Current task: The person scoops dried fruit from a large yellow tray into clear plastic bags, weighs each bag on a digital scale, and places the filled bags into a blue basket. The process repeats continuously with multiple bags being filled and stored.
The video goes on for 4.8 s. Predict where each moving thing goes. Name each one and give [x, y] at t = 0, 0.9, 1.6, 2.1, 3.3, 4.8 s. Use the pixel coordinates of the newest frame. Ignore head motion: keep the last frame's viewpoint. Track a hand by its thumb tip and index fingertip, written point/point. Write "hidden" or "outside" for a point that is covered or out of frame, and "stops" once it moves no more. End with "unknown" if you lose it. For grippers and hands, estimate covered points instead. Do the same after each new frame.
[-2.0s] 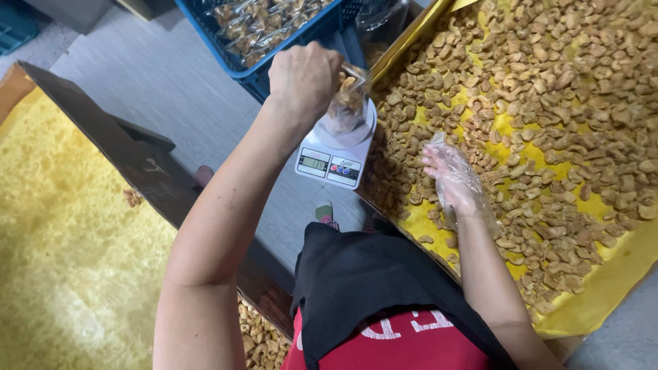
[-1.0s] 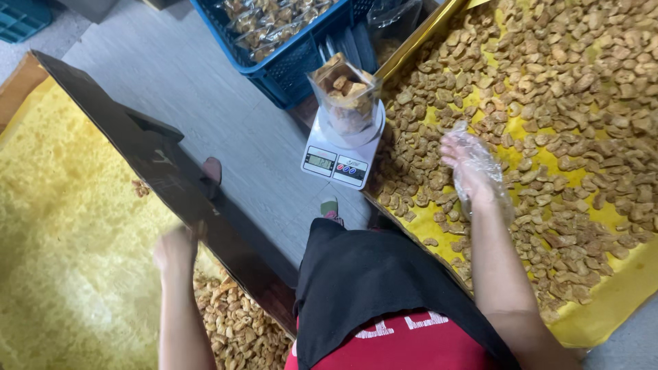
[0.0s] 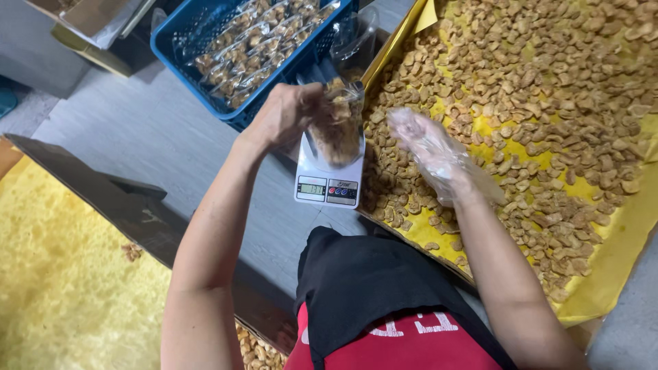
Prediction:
clear bag filled with dried fruit: [337, 125] [358, 212] [353, 213] [349, 214] outside hidden
left hand: [328, 103]/[320, 103] [349, 158]/[348, 155] [363, 144]/[350, 143] [301, 167]/[299, 166] outside [349, 136]/[362, 123]
right hand: [414, 128]/[401, 112] [359, 150]/[349, 138] [386, 143]/[369, 126] [361, 153]/[349, 150] [401, 167]/[400, 174] [345, 133]/[341, 101]

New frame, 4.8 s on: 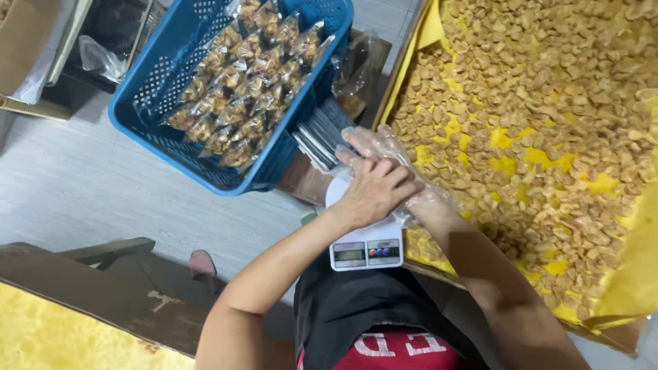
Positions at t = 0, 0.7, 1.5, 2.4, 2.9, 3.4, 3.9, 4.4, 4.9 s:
empty silver-backed plastic pouch: hidden hidden [294, 142] outside outside outside outside outside outside
left hand: [406, 200]/[420, 183] [299, 140]/[298, 138] [282, 159]/[281, 160] outside outside outside outside outside outside
right hand: [379, 174]/[368, 139] [436, 161]/[436, 150] [449, 180]/[444, 170] outside outside outside outside outside outside

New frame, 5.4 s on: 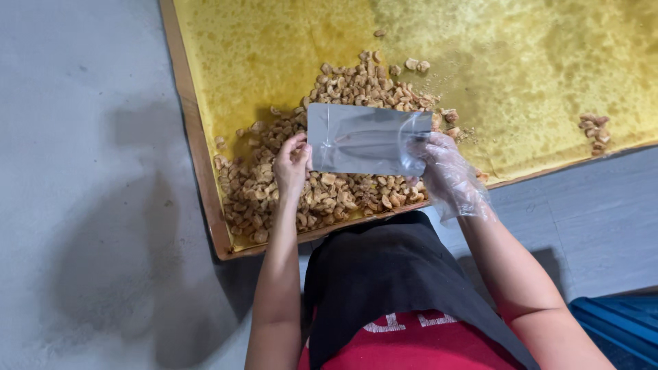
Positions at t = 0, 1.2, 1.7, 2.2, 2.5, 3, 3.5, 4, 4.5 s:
empty silver-backed plastic pouch: [368, 140] [404, 153] [403, 151] [400, 149] [401, 154] [405, 155] [410, 159] [395, 152] [409, 153]
left hand: [306, 147]/[299, 136] [330, 144]/[334, 141] [336, 143]/[340, 137] [324, 135]/[334, 136] [327, 144]/[331, 138] [345, 151]/[348, 136] [359, 154]/[346, 116] [336, 136]/[325, 109] [330, 137]/[341, 134]
right hand: [414, 148]/[408, 144] [455, 163]/[448, 159] [450, 166]/[444, 167] [452, 167]/[444, 168] [453, 167]/[449, 167] [448, 173]/[441, 171] [444, 174]/[438, 171] [446, 171]/[441, 169] [461, 172]/[457, 160]

